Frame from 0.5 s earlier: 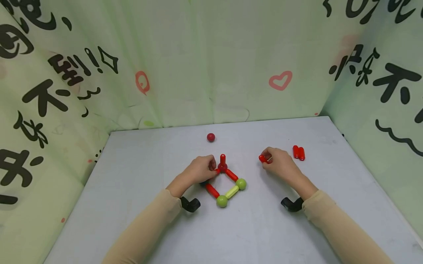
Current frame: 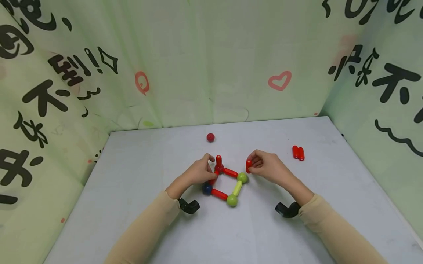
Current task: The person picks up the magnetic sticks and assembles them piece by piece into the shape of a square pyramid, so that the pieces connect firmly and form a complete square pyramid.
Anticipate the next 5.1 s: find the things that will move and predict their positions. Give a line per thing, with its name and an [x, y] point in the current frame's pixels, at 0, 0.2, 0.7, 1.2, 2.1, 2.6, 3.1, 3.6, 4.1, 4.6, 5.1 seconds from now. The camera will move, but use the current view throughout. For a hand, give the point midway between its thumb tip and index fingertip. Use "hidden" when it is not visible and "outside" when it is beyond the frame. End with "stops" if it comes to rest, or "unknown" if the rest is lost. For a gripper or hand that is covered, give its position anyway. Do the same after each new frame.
red magnetic stick: [219, 161] [218, 161] [215, 163] [212, 164] [210, 167] [208, 171] [215, 183] [217, 185] [217, 185] [217, 187] [218, 188]
red magnetic stick: [249, 166] [245, 167] [241, 167] [238, 165] [235, 162] [223, 153] [218, 159] [218, 160] [217, 160] [215, 162] [212, 163]
red magnetic stick: [295, 152] [295, 152] [295, 152] [290, 155] [282, 159] [267, 164] [253, 161] [246, 161] [246, 161] [243, 161] [239, 158]
red magnetic stick: [301, 154] [301, 154] [301, 154] [301, 154] [301, 154] [301, 154] [301, 154] [301, 154] [298, 154] [296, 155] [274, 162]
left hand: [222, 168] [222, 170] [222, 171] [218, 169] [218, 173] [218, 176] [223, 188] [217, 178] [222, 162] [221, 167] [218, 169]
right hand: [254, 165] [251, 167] [254, 161] [287, 149] [286, 158] [270, 163] [258, 160] [252, 159] [280, 149] [298, 155] [278, 158]

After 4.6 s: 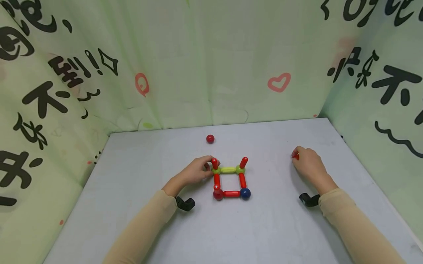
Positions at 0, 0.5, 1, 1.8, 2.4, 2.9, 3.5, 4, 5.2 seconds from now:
red magnetic stick: [217, 188] [218, 190] [225, 190] [244, 196] [248, 196] [239, 185] [235, 184] stops
red magnetic stick: [215, 164] [211, 165] [209, 168] [214, 189] [220, 193] [222, 189] stops
red magnetic stick: [243, 162] [239, 159] [233, 155] [221, 162] [220, 165] [213, 166] [213, 165] [213, 165] [222, 174]
red magnetic stick: [296, 156] [274, 163] [253, 168] [246, 167] [246, 168] [238, 163] [237, 162] [238, 162] [234, 172]
left hand: [221, 168] [218, 170] [217, 173] [221, 192] [226, 197] [230, 192] [231, 189] [216, 162] [229, 175]
right hand: [298, 156] [278, 160] [257, 166] [258, 176] [253, 196] [245, 186] [240, 185] [247, 162] [239, 173]

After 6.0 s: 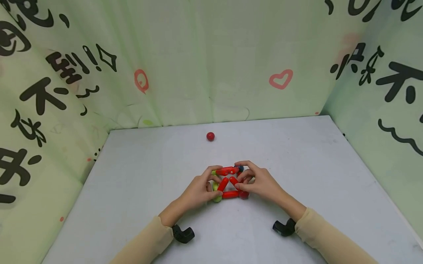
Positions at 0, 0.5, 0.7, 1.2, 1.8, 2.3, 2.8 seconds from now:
red magnetic ball: [210, 136] [210, 136] [210, 136] [210, 136] [212, 141] [215, 151] [228, 166]
left hand: [228, 179] [229, 178] [225, 164] [216, 142] [219, 142] [224, 151] [236, 165]
right hand: [240, 174] [241, 174] [242, 175] [244, 186] stops

